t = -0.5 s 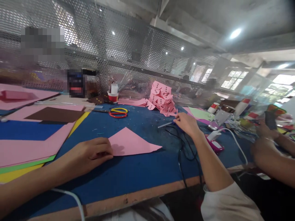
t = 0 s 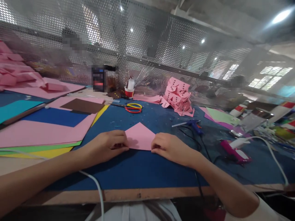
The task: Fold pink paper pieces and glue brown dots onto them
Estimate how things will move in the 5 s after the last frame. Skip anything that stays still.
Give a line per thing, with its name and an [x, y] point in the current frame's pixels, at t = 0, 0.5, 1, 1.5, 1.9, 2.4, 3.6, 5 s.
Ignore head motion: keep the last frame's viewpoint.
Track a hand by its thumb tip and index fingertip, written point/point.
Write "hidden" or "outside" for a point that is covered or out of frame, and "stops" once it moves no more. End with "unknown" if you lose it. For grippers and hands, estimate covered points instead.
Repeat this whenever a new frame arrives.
pink paper triangle: [140, 138] [142, 133] [141, 135] [141, 134] [140, 132] [142, 133] stops
left hand: [128, 147]/[127, 149] [129, 142]/[129, 143] [128, 142]/[126, 144] [128, 141]/[125, 142] [127, 141]/[125, 142] [134, 143]/[131, 143] [134, 141]/[130, 142] [133, 143]/[142, 144]
right hand: [153, 151]/[153, 150] [155, 144]/[154, 144] [152, 146]/[152, 145] [149, 145]/[149, 143] [149, 143]/[148, 143] [149, 143]/[149, 143] [149, 142]/[153, 143] [159, 143]/[158, 144]

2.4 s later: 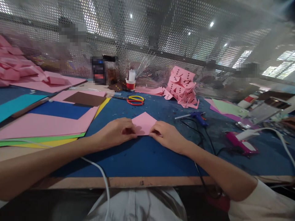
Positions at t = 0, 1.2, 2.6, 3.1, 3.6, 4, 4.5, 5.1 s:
left hand: [136, 135]/[133, 135] [136, 132]/[132, 133] [135, 135]/[144, 135] stops
right hand: [151, 134]/[152, 135] [151, 134]/[155, 135] [161, 135]/[160, 136] [169, 136]/[165, 136] [172, 136]/[168, 136] [175, 136]/[169, 136] [178, 136]/[171, 135] [181, 136]/[174, 136]

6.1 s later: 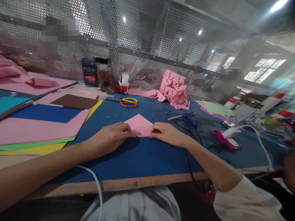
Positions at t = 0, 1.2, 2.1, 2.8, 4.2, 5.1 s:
left hand: [129, 136]/[138, 137] [123, 135]/[123, 138] [109, 134]/[109, 136] [102, 133]/[102, 137] [123, 134]/[120, 135] [123, 133]/[120, 134]

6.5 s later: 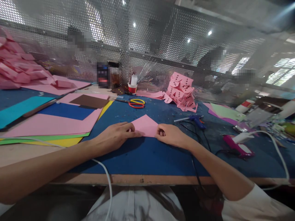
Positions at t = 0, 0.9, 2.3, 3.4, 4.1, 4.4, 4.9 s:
left hand: [129, 133]/[143, 134] [128, 134]/[143, 135] [137, 139]/[146, 137] [137, 138]/[150, 137] stops

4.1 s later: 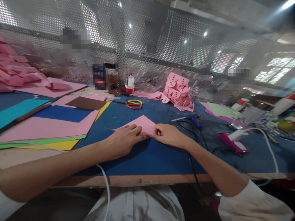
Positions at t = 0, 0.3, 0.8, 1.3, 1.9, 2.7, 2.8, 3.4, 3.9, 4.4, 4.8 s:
right hand: [153, 135]/[157, 137] [156, 136]/[158, 136] [158, 136]/[160, 136] [160, 136]/[161, 136] [162, 136]/[162, 137] [166, 136]/[165, 137] [166, 136]/[166, 137] [168, 136]/[168, 137] [169, 137]/[170, 138] stops

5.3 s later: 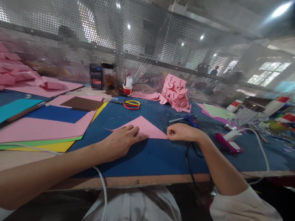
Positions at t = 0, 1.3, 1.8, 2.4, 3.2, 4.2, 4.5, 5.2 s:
left hand: [131, 139]/[148, 137] [131, 139]/[148, 137] [131, 139]/[149, 137] [131, 138]/[142, 138] [127, 135]/[127, 135] [123, 134]/[119, 135] stops
right hand: [171, 138]/[171, 139] [169, 139]/[175, 138] [174, 136]/[175, 137] [145, 136]/[145, 135] stops

